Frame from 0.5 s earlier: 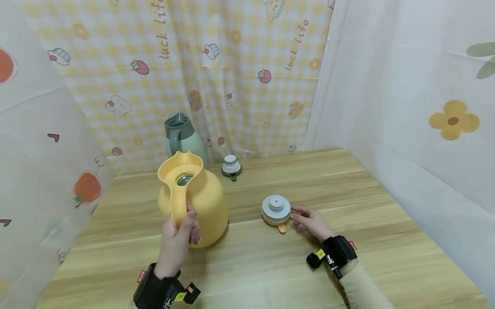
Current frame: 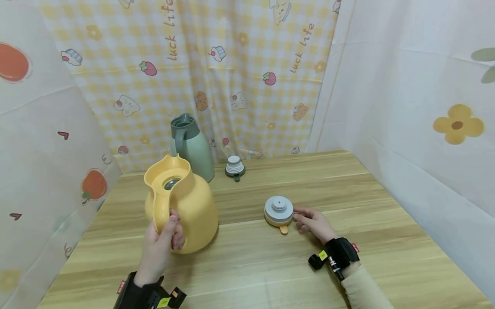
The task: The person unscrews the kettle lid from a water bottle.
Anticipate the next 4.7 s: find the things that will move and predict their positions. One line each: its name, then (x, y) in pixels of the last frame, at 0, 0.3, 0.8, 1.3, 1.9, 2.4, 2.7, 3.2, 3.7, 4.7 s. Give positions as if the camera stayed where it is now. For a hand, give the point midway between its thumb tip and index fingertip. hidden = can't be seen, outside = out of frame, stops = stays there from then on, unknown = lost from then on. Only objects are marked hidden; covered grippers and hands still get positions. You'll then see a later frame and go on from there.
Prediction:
yellow kettle: (182, 206) (172, 211) (127, 229) (114, 229) (108, 214) (108, 208) (109, 204) (111, 197) (111, 186) (117, 163)
left hand: (173, 220) (157, 228) (107, 246) (90, 244) (85, 227) (85, 221) (86, 216) (87, 206) (88, 193) (101, 174)

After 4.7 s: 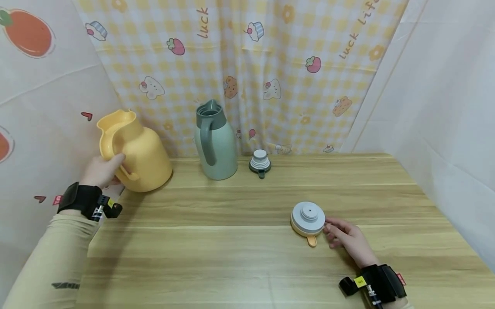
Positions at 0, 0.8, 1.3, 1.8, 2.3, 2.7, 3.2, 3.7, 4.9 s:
yellow and white kettle lid: (308, 220) (308, 220) (308, 220) (308, 220) (308, 220) (304, 221) (301, 216) (253, 198) (193, 195)
left hand: (119, 164) (125, 156) (123, 155) (130, 184) (250, 212) (301, 227) (300, 221) (256, 205) (193, 202)

